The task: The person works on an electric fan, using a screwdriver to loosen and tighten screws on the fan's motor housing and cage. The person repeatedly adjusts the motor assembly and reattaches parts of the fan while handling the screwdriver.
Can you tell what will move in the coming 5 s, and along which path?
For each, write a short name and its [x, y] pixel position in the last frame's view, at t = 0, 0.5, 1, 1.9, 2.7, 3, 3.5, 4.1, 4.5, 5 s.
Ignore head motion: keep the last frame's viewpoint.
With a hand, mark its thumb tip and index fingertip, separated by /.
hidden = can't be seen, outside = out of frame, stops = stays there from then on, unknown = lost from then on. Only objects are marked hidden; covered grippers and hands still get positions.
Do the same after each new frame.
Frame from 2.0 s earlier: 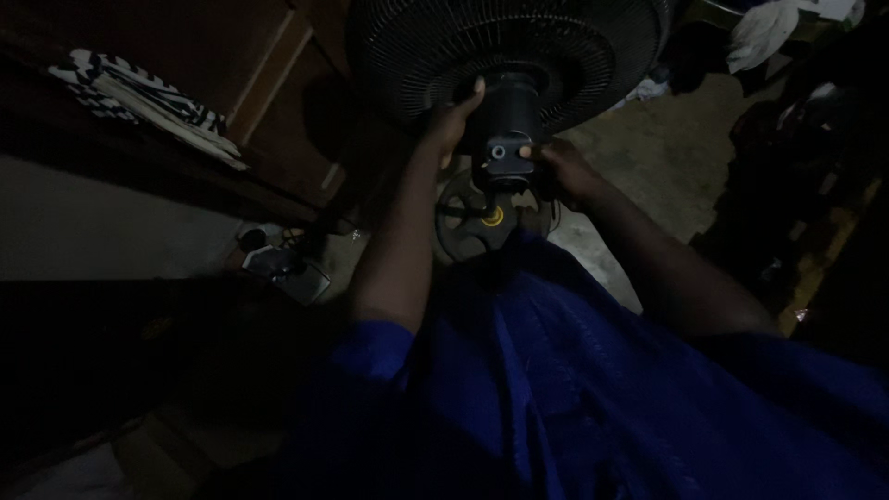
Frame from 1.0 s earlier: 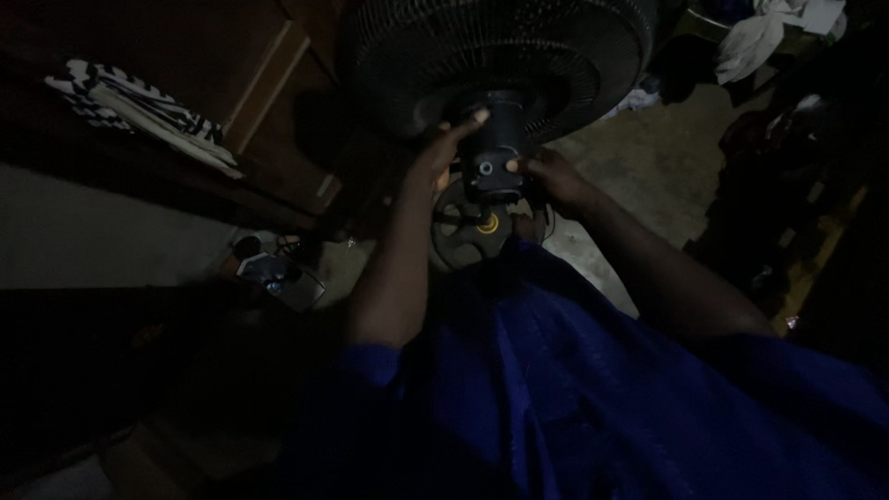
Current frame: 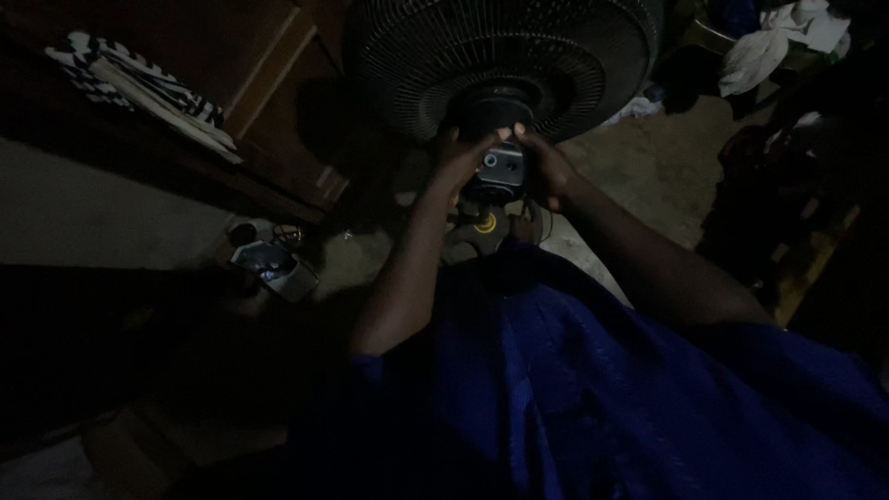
left hand: [509, 136]/[457, 129] [490, 151]/[460, 146] [502, 132]/[461, 133] [491, 135]/[470, 132] [493, 127]/[486, 139] [486, 137]/[482, 143] [485, 136]/[488, 137] [473, 138]/[479, 141] [477, 132]/[479, 135] [474, 134]/[479, 148]
right hand: [519, 124]/[504, 141] [505, 136]/[507, 138] [523, 130]/[511, 152] [508, 119]/[507, 139] [519, 118]/[500, 131] [518, 126]/[501, 149] [518, 125]/[501, 142] [514, 132]/[503, 142] [523, 127]/[503, 145] [517, 132]/[497, 145]

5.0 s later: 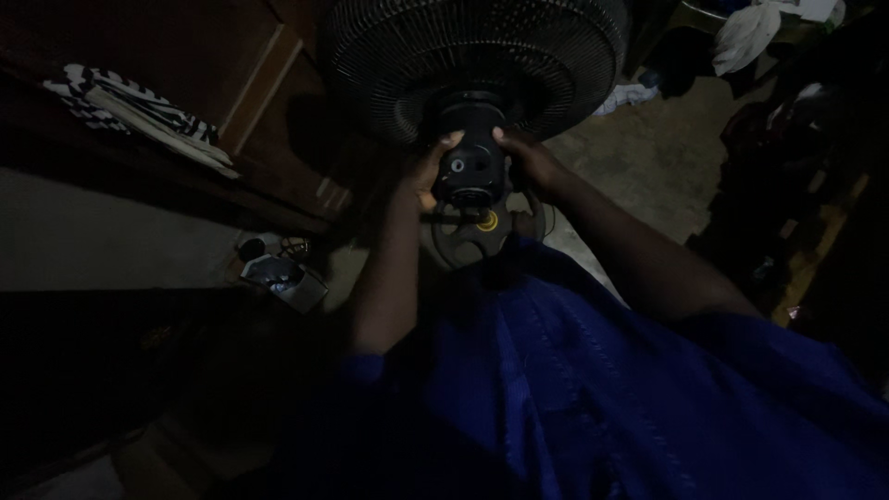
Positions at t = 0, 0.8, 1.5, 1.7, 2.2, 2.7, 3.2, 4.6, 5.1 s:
screwdriver: hidden hidden hidden hidden [533, 146] [517, 109] [502, 74] hidden [492, 64]
left hand: [456, 131]/[466, 146] [449, 141]/[449, 148] [460, 143]/[452, 150] [461, 145]/[452, 149] [481, 165]/[454, 150] [475, 171]/[462, 154] [486, 168]/[486, 163] [489, 166]/[474, 160] [485, 170]/[472, 162]
right hand: [496, 125]/[482, 141] [515, 144]/[509, 158] [493, 157]/[491, 158] [491, 163]/[493, 158] [495, 153]/[513, 141] [474, 167]/[483, 139] [498, 159]/[492, 138] [484, 156]/[491, 138] [492, 141]/[498, 120]

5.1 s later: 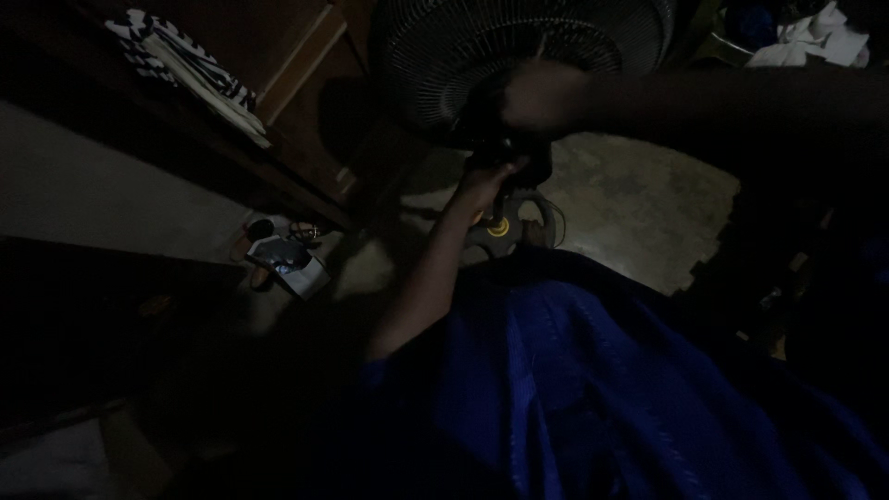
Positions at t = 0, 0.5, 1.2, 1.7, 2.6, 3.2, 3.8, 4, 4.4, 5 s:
screwdriver: [538, 58] [576, 82] [574, 74] [575, 73] [576, 71] [574, 74] [546, 70] [540, 68] [540, 81] [541, 103]
left hand: [517, 162]/[503, 156] [516, 157]/[503, 155] [519, 153]/[502, 151] [516, 155]/[500, 150] [509, 152]/[501, 151] [509, 150]/[509, 161] [526, 152]/[502, 144] [524, 149]/[499, 142] [521, 148]/[507, 147] [514, 150]/[504, 137]
right hand: [529, 133]/[536, 114] [520, 147]/[516, 124] [509, 135]/[515, 110] [508, 140]/[515, 110] [522, 140]/[529, 114] [513, 146]/[512, 124] [509, 139]/[511, 122] [517, 137]/[513, 123] [496, 93]/[519, 81] [541, 91]/[548, 80]

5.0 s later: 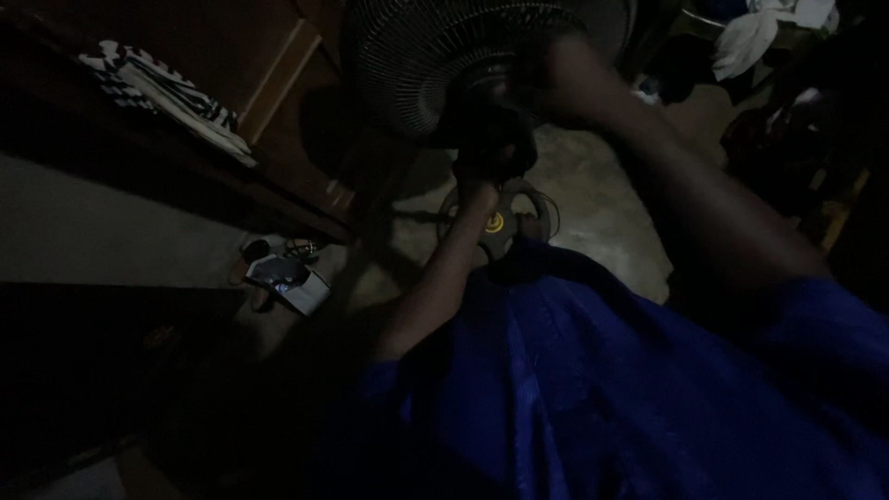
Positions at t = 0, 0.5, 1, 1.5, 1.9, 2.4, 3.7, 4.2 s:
screwdriver: [520, 94] [559, 70] [538, 52] [553, 65] [527, 60] hidden hidden [546, 143]
left hand: [498, 146]/[487, 134] [502, 156]/[485, 148] [501, 155]/[483, 150] [501, 158]/[500, 161] [496, 161]/[488, 159] [503, 148]/[484, 144] [495, 150]/[477, 145] [464, 96]/[456, 108]
right hand: [517, 83]/[524, 71] [505, 134]/[508, 119] [509, 140]/[508, 118] [496, 135]/[504, 122] [499, 140]/[505, 125] [501, 128]/[507, 115] [501, 94]/[513, 100] [542, 111]/[536, 132]

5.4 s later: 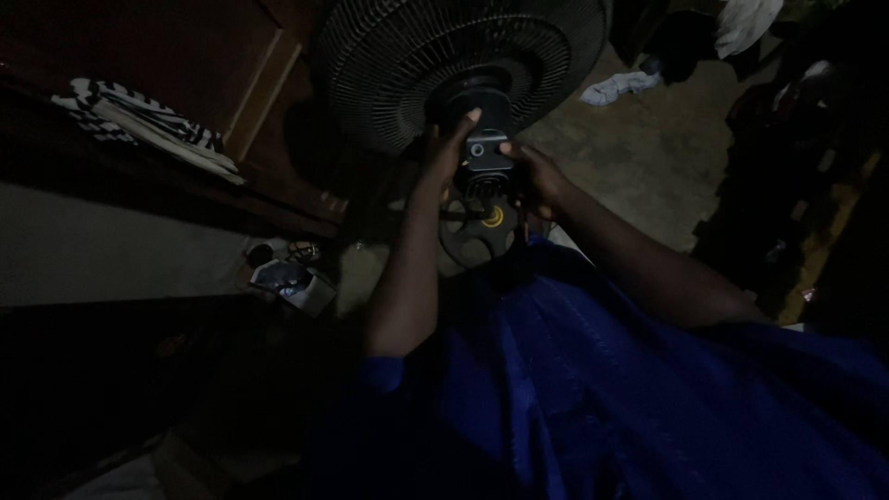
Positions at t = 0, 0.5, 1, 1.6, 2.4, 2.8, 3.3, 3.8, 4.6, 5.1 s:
left hand: [475, 115]/[440, 119] [475, 115]/[437, 120] [475, 120]/[443, 120] [471, 120]/[443, 119] [463, 130]/[429, 126] [468, 140]/[440, 128] [468, 140]/[436, 129] [479, 137]/[433, 120] [476, 118]/[432, 117] [468, 118]/[432, 121]
right hand: [505, 144]/[496, 149] [503, 147]/[495, 156] [496, 158]/[490, 162] [500, 102]/[506, 116] [497, 105]/[493, 124] [503, 111]/[489, 129] [505, 114]/[493, 134] [508, 106]/[495, 125] [517, 95]/[494, 114] [510, 134]/[501, 144]

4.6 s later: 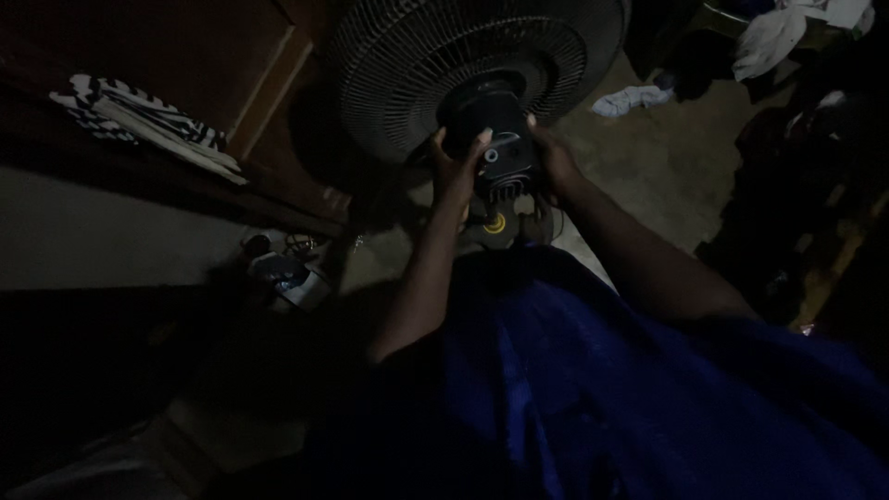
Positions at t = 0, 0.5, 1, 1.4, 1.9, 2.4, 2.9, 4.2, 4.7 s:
screwdriver: hidden hidden hidden hidden hidden hidden [549, 169] [555, 203] [558, 205]
left hand: [489, 137]/[444, 129] [481, 135]/[444, 133] [481, 132]/[453, 132] [486, 133]/[445, 142] [480, 138]/[449, 143] [484, 144]/[452, 142] [515, 163]/[505, 148] [497, 165]/[505, 155] [515, 176]/[509, 140]
right hand: [533, 115]/[507, 131] [523, 156]/[513, 163] [527, 147]/[515, 159] [531, 150]/[518, 164] [529, 152]/[515, 166] [532, 155]/[522, 168] [540, 157]/[544, 167] [551, 206]/[557, 208] [549, 213]/[554, 212]

